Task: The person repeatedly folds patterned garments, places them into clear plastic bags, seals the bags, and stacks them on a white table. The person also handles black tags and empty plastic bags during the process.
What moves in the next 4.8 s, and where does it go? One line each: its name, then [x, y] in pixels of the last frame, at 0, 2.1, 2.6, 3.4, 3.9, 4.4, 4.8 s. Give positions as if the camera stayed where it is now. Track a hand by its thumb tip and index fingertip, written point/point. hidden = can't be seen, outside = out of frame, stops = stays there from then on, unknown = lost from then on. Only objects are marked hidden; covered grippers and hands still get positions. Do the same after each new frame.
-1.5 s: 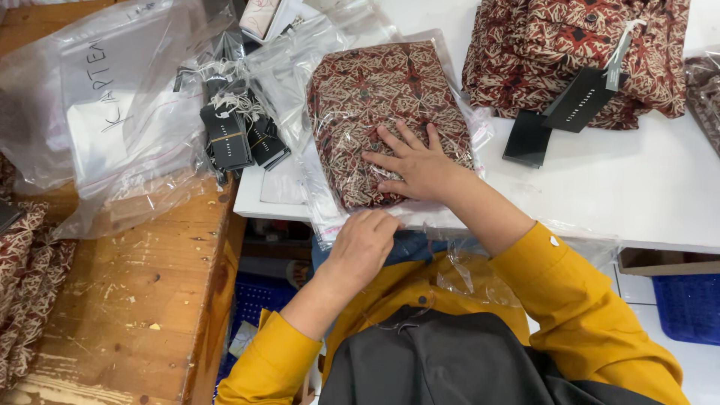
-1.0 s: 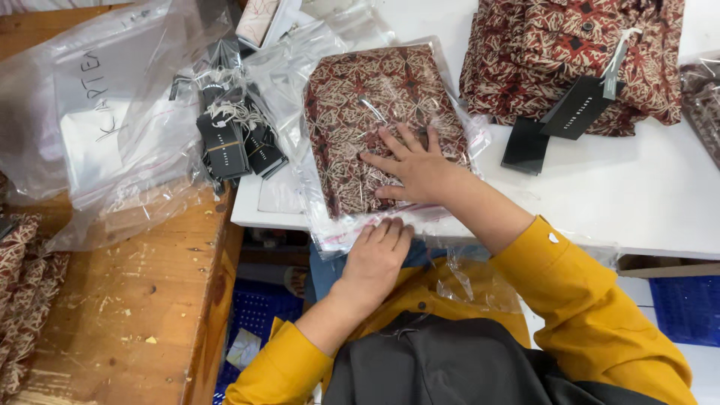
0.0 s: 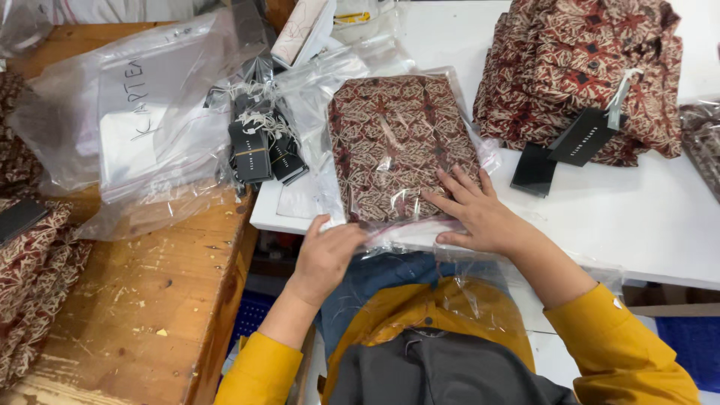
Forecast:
batik shirt in clear bag: [403, 149] outside outside outside stops
folded red batik shirt with black tag: [602, 73] [602, 73] [628, 46] [646, 27] [513, 154] [443, 176] [447, 177]
left hand: [350, 242]/[360, 234] [447, 219]/[453, 201] [589, 137]/[631, 127] [625, 46]/[652, 19] [464, 235]/[496, 199] [377, 216]/[366, 188] [369, 202]/[367, 192]
right hand: [440, 244]/[426, 192] outside outside [613, 180]/[589, 178] [590, 136]/[543, 133] [513, 228]/[505, 205] [508, 230]/[502, 202]

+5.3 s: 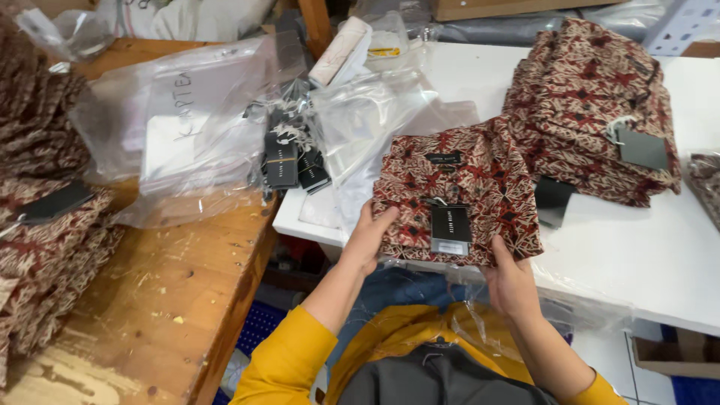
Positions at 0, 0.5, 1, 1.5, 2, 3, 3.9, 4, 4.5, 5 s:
folded red batik shirt with black tag: [456, 197] [388, 173] [309, 230] [406, 285] [465, 287] [475, 307] [380, 198] [377, 200] [400, 219] [418, 204]
clear self-seal plastic bag: hidden [425, 168] [412, 181] [411, 172] [396, 165] [402, 173] [402, 157] [398, 150] [401, 165] [409, 176]
left hand: [396, 209]/[375, 192] [398, 210]/[393, 208] [301, 293]/[292, 285] [352, 334]/[355, 325] [380, 306]/[386, 305] [393, 307]/[398, 304] [379, 243]/[365, 245] [380, 240]/[367, 241] [343, 239]/[329, 215] [318, 148]/[318, 143]
right hand: [492, 240]/[496, 217] [415, 269]/[398, 235] [430, 194]/[430, 190] [432, 193]/[431, 189] [423, 124]/[432, 123] [443, 111]/[442, 101] [401, 203]/[390, 179] [397, 224]/[385, 190] [462, 235]/[470, 206] [491, 153]/[493, 150]

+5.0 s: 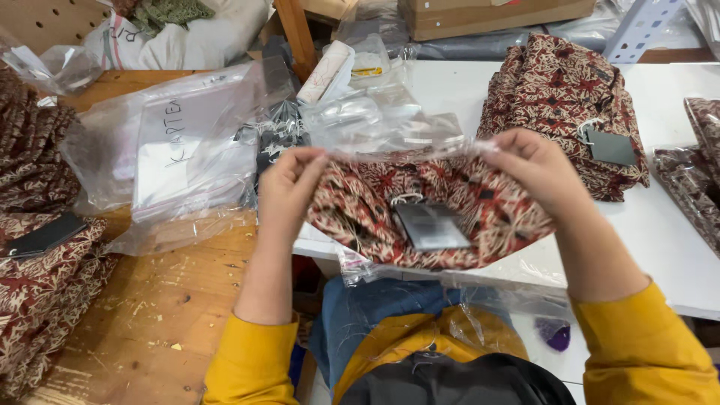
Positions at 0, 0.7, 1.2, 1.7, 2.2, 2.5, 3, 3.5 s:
folded red batik shirt with black tag: [422, 211] [435, 223] [401, 169] [404, 168] [409, 165] [407, 164] [408, 165] [404, 176]
clear self-seal plastic bag: [411, 186] [419, 188] [401, 175] [404, 173] [409, 171] [407, 169] [408, 169] [404, 176]
left hand: [323, 163]/[323, 159] [302, 224]/[313, 197] [424, 274]/[428, 254] [401, 262]/[398, 256] [393, 264]/[401, 252] [393, 256]/[397, 251] [336, 256]/[350, 243] [332, 222]/[334, 219]
right hand: [486, 159]/[488, 157] [487, 38]/[493, 32] [371, 194]/[356, 167] [410, 241]/[392, 200] [409, 240]/[391, 196] [409, 239]/[391, 197] [425, 254]/[411, 210] [467, 248]/[464, 236]

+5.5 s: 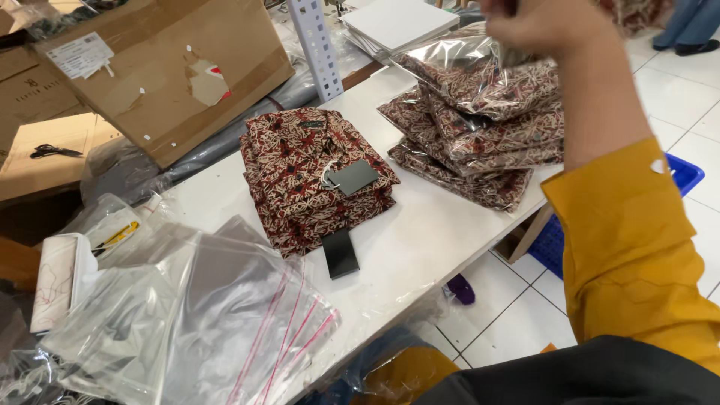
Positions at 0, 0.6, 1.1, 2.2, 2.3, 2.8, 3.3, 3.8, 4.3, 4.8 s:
folded red batik shirt with black tag: [613, 17] [509, 46] [388, 167] stops
clear self-seal plastic bag: [613, 17] [509, 44] [388, 167] stops
folded red batik shirt with black tag: [321, 166] [329, 149] [323, 166] [282, 304] [281, 304] [286, 309] [240, 325] outside outside outside
clear self-seal plastic bag: [242, 321] [242, 321] [242, 321] [242, 321] [242, 321] [242, 321] [242, 321] [242, 308] stops
left hand: [198, 377]/[181, 379] [335, 195]/[347, 167] [293, 205]/[311, 182] [235, 361]/[209, 344] [232, 370]/[206, 356] [223, 369]/[220, 348] [265, 359]/[255, 349] outside outside outside
right hand: [477, 52]/[474, 41] [459, 109]/[457, 101] [362, 186]/[329, 197] [344, 300]/[338, 271] [343, 308]/[334, 276] [345, 305]/[331, 290] [307, 391]/[268, 377] [278, 318]/[271, 311] [279, 316]/[277, 311] [279, 307]/[276, 301]

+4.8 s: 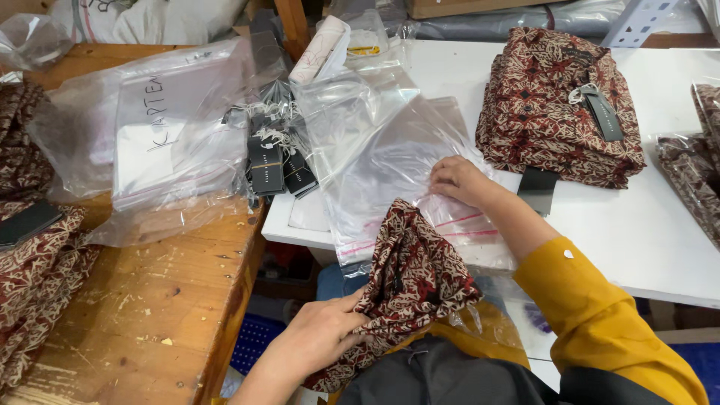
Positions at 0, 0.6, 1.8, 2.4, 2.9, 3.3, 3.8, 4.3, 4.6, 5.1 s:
folded red batik shirt with black tag: [405, 287] [465, 273] [488, 231] [500, 272] [454, 244] [394, 200] [407, 227] [431, 277] [420, 293] [454, 154]
clear self-seal plastic bag: [399, 169] [395, 164] [397, 174] [410, 167] [396, 180] [421, 163] [409, 158] [400, 183] [408, 226] [438, 159]
left hand: [366, 340]/[363, 326] [395, 302]/[397, 301] [422, 251]/[419, 251] [408, 304]/[414, 294] [405, 295]/[395, 282] [385, 234]/[377, 232] [365, 220]/[349, 201] [341, 265]/[338, 252] [343, 320]/[338, 309] [303, 120]/[297, 123]
right hand: [435, 189]/[434, 184] [431, 184]/[435, 186] [439, 155]/[434, 151] [495, 67]/[496, 59] [462, 145]/[452, 134] [433, 210]/[410, 184] [470, 218]/[471, 196] [497, 246]/[494, 237] [493, 300]/[489, 293] [569, 83]/[568, 70]

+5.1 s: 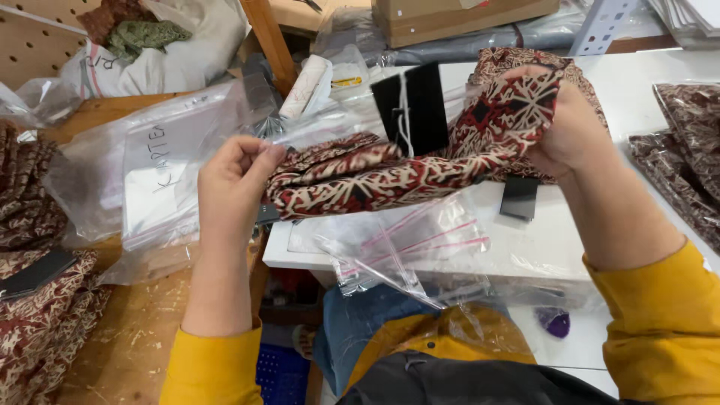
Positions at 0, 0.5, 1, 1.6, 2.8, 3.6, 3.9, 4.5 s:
folded red batik shirt with black tag: [416, 169] [399, 207] [422, 161] [394, 181] [399, 175] [395, 189] [395, 190] [374, 190]
clear self-seal plastic bag: [399, 174] [405, 189] [420, 167] [392, 187] [396, 184] [395, 191] [395, 190] [374, 190]
left hand: [277, 151]/[273, 154] [287, 174]/[277, 170] [444, 295]/[439, 278] [385, 263]/[382, 256] [367, 330]/[371, 323] [329, 242]/[330, 235] [334, 239]/[322, 227] [307, 193]/[297, 188]
right hand: [509, 97]/[507, 86] [557, 51]/[554, 50] [318, 179]/[295, 144] [390, 245]/[370, 208] [388, 244]/[373, 203] [452, 269]/[449, 258] [449, 245]/[462, 220] [457, 269]/[466, 232]

